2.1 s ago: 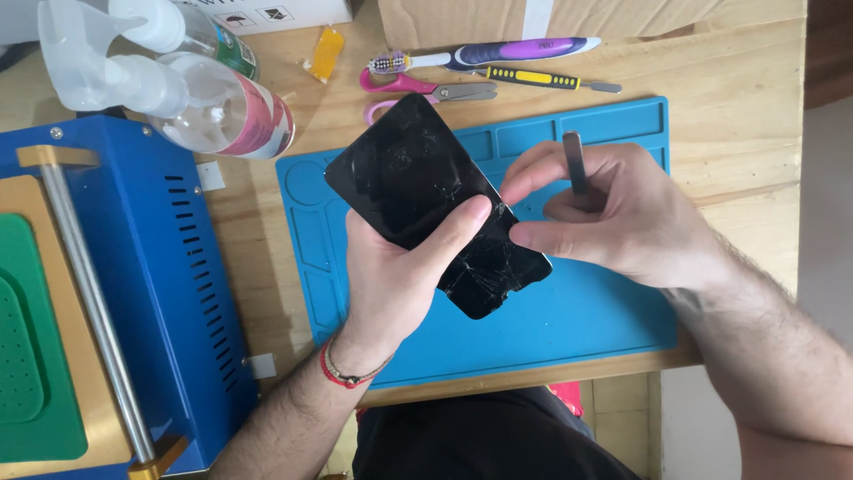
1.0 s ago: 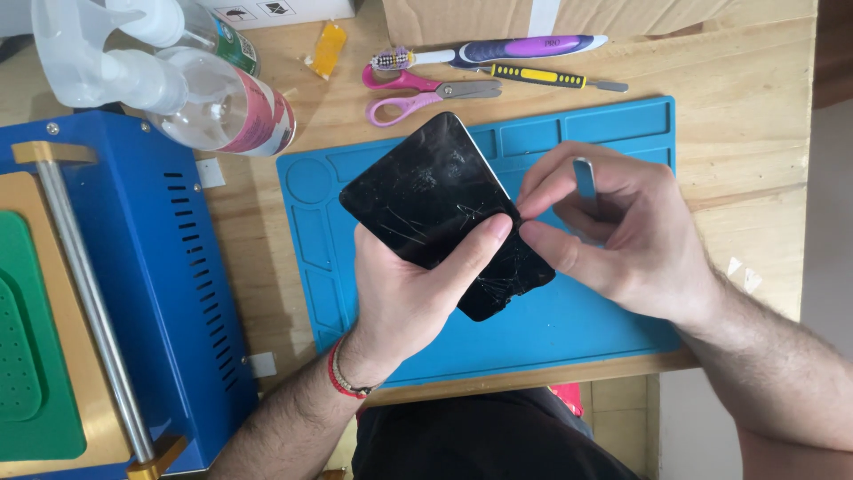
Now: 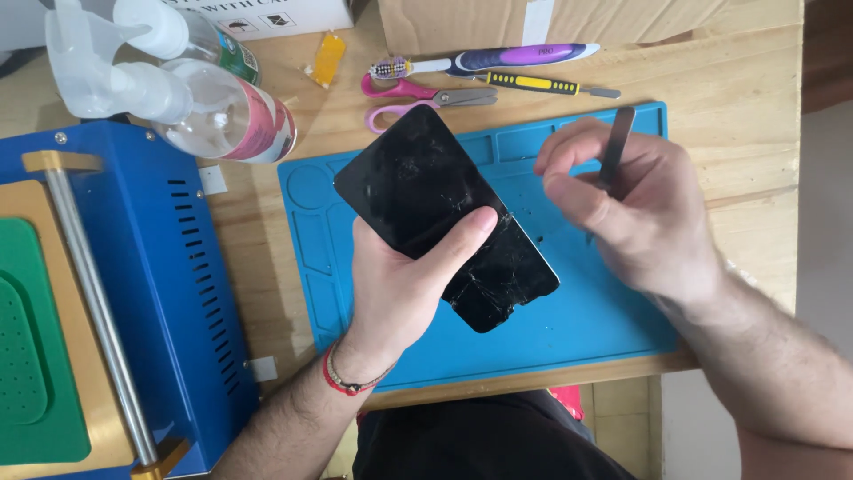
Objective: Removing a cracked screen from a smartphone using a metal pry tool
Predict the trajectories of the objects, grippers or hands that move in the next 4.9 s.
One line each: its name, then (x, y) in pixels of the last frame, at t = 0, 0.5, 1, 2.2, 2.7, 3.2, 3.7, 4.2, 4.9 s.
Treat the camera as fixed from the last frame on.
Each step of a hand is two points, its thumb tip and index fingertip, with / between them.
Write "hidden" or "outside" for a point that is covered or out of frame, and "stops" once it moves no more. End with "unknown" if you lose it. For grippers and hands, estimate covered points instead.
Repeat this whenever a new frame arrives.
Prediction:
black smartphone with cracked screen: (445, 216) (442, 214) (393, 190) (446, 217) (449, 223) (450, 224) (455, 225) (451, 227) (457, 232)
thin silver metal pry tool: (609, 171) (587, 208) (566, 200) (630, 132) (627, 148) (626, 143) (611, 143) (609, 144) (598, 148)
left hand: (490, 213)/(477, 211) (484, 208)/(474, 209) (438, 182)/(426, 173) (495, 211)/(478, 216) (501, 220)/(454, 252) (502, 222)/(462, 245) (500, 218)/(472, 236) (494, 218)/(463, 241) (501, 229)/(478, 249)
right hand: (552, 183)/(552, 183) (507, 215)/(511, 204) (528, 233)/(531, 224) (622, 155)/(591, 163) (563, 186)/(569, 181) (560, 204)/(573, 190) (551, 189)/(564, 181) (541, 193)/(555, 182) (536, 214)/(546, 205)

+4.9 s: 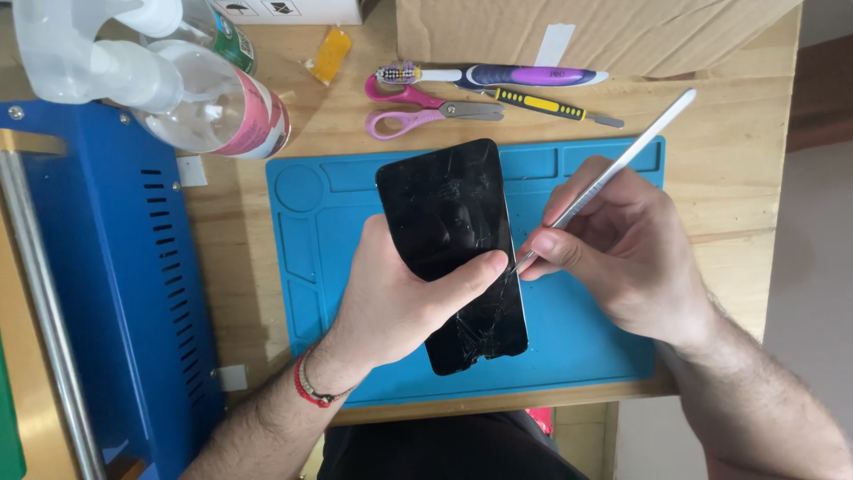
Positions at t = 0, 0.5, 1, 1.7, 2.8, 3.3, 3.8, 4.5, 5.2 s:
thin silver metal pry tool: (604, 180) (611, 175) (612, 179) (594, 182) (605, 183) (607, 182) (585, 181) (600, 180) (591, 182)
left hand: (500, 254)/(475, 273) (502, 252)/(473, 262) (504, 256)/(483, 267) (504, 262)/(483, 282) (501, 262)/(459, 285) (501, 262)/(448, 290) (504, 266)/(487, 279) (503, 263)/(476, 284) (502, 261)/(461, 285)

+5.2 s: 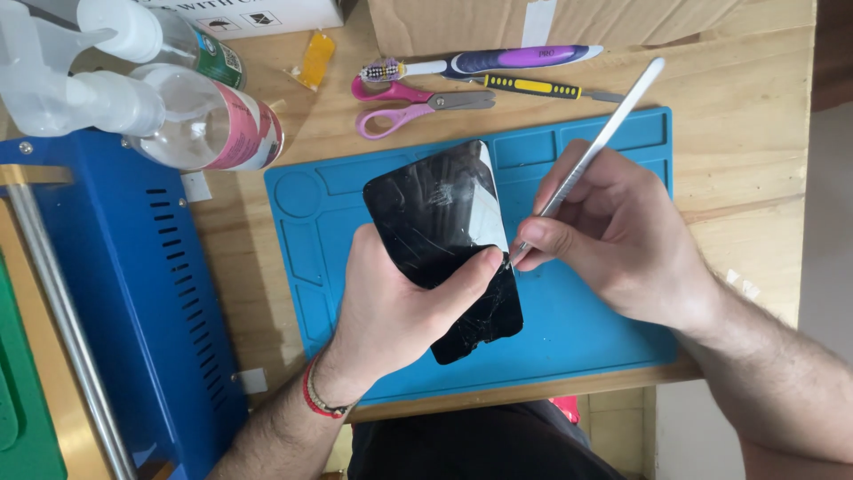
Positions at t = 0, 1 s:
left hand: (496, 251)/(456, 277) (498, 246)/(477, 261)

